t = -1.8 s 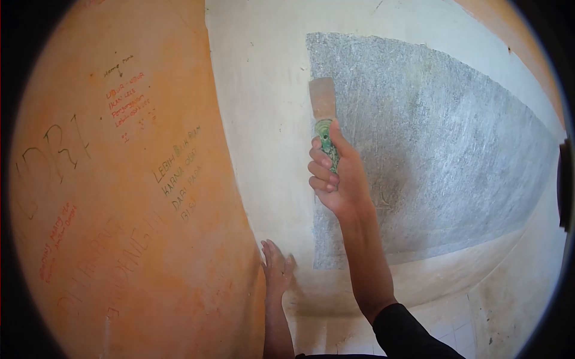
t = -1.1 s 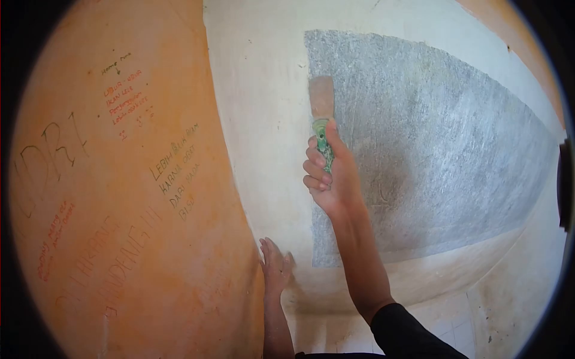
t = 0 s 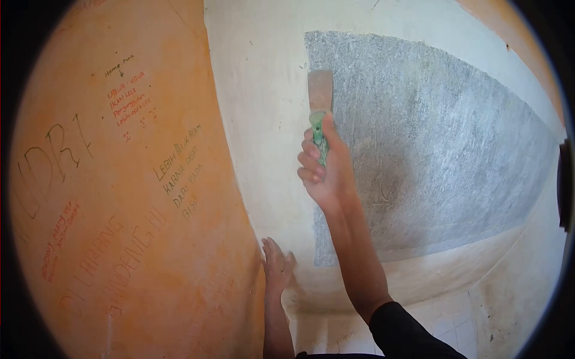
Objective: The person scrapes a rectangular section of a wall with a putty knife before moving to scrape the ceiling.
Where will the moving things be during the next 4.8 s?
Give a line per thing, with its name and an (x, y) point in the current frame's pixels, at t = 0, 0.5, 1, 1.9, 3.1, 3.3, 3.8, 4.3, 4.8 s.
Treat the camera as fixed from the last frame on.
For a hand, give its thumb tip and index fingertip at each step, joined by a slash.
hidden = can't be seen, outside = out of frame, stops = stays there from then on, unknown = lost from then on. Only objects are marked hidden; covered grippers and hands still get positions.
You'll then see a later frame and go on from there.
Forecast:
putty knife with green handle: (320, 114) (317, 110) (316, 103) (315, 100) (311, 66) (321, 86) (334, 239) (325, 246) (322, 199)
right hand: (329, 111)/(310, 133) (328, 109)/(308, 129) (327, 106)/(307, 126) (326, 99)/(304, 119) (321, 65)/(301, 82) (330, 86)/(310, 105) (341, 238)/(326, 249) (331, 252)/(318, 260) (329, 204)/(313, 218)

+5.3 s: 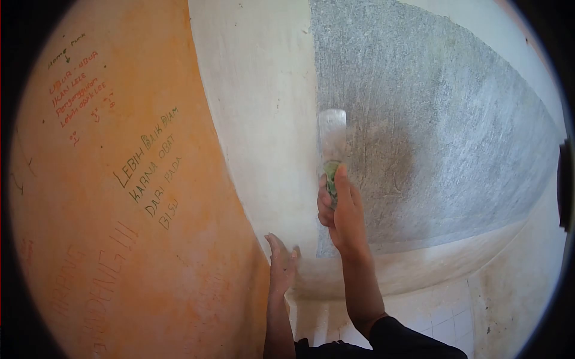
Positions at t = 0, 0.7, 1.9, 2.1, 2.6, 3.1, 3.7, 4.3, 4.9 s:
putty knife with green handle: (333, 160) (332, 135) (372, 93) (380, 46) (400, 43) (411, 27) (437, 42) (425, 43) (426, 55)
left hand: (295, 253)/(270, 236) (295, 253)/(270, 235) (295, 252)/(271, 235) (298, 252)/(271, 234) (277, 231)/(258, 217) (360, 119)/(358, 89) (352, 121)/(354, 86) (354, 125)/(356, 95) (351, 128)/(361, 94)
right hand: (344, 166)/(322, 188) (347, 141)/(321, 163) (388, 100)/(358, 119) (391, 54)/(367, 68) (409, 49)/(388, 65) (416, 33)/(395, 45) (440, 47)/(426, 61) (431, 49)/(411, 62) (429, 57)/(415, 73)

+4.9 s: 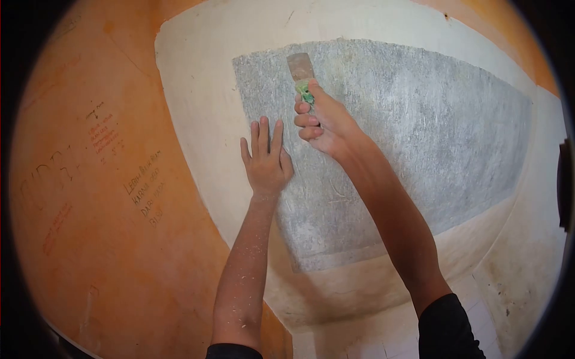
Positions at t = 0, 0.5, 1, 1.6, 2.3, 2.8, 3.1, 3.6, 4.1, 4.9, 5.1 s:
putty knife with green handle: (305, 81) (286, 78) (289, 77) (276, 77) (273, 75) (281, 75) (282, 72) (283, 79) (275, 79) (380, 218) (377, 238)
right hand: (309, 81)/(298, 97) (292, 76)/(282, 95) (297, 75)/(283, 96) (281, 76)/(269, 95) (280, 69)/(269, 88) (288, 68)/(282, 87) (289, 63)/(284, 84) (289, 73)/(283, 93) (282, 71)/(274, 93) (387, 218)/(377, 232) (383, 238)/(373, 251)

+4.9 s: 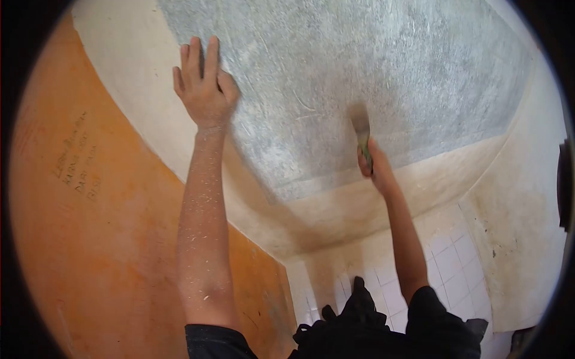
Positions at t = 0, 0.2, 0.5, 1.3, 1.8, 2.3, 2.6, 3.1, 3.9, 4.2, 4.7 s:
putty knife with green handle: (363, 137) (360, 161) (361, 170) (365, 191) (368, 191) (367, 188) (367, 188) (367, 188) (367, 189) (366, 187) (372, 194)
left hand: (216, 71)/(216, 39) (217, 71)/(218, 40) (217, 70)/(219, 39) (302, 166)/(264, 168) (306, 168)/(263, 172) stops
right hand: (372, 137)/(360, 154) (367, 161)/(357, 176) (366, 171)/(358, 182) (367, 195)/(369, 203) (368, 195)/(368, 202) (368, 193)/(367, 200) (368, 194)/(367, 200) (367, 193)/(367, 200) (367, 193)/(368, 199) (365, 191)/(366, 197) (373, 197)/(372, 205)

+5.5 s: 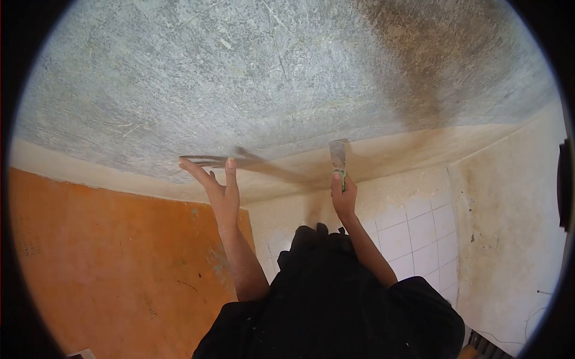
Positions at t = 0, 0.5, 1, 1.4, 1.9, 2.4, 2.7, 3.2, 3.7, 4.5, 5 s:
putty knife with green handle: (340, 168) (346, 159) (346, 157) (337, 163) (297, 165) (284, 171) (267, 169) (231, 194) (223, 191) (186, 193) (189, 199)
right hand: (335, 175)/(332, 179) (342, 167)/(338, 178) (342, 167)/(339, 178) (331, 172)/(330, 176) (294, 176)/(302, 178) (279, 180)/(285, 184) (267, 174)/(267, 176) (301, 144)/(308, 131) (311, 130)/(369, 98) (276, 129)/(342, 103) (259, 130)/(333, 108)

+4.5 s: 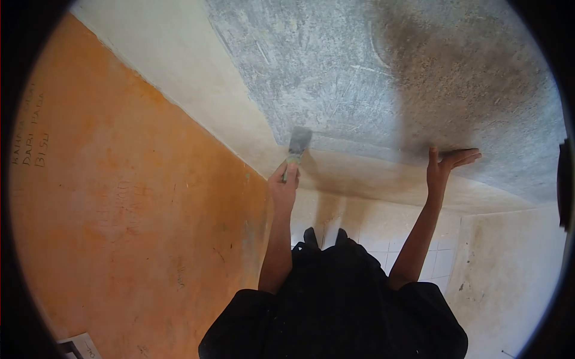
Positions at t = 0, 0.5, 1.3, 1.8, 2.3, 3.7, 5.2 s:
putty knife with green handle: (294, 157) (289, 165) (288, 166) (287, 158) (303, 159) (340, 137) (444, 112)
left hand: (292, 164)/(298, 170) (290, 168)/(295, 169) (285, 170)/(293, 178) (285, 167)/(292, 175) (304, 164)/(310, 167) (343, 151)/(349, 150) (439, 131)/(445, 146)
right hand: (430, 144)/(474, 150) (419, 138)/(466, 150) (420, 140)/(465, 150) unknown

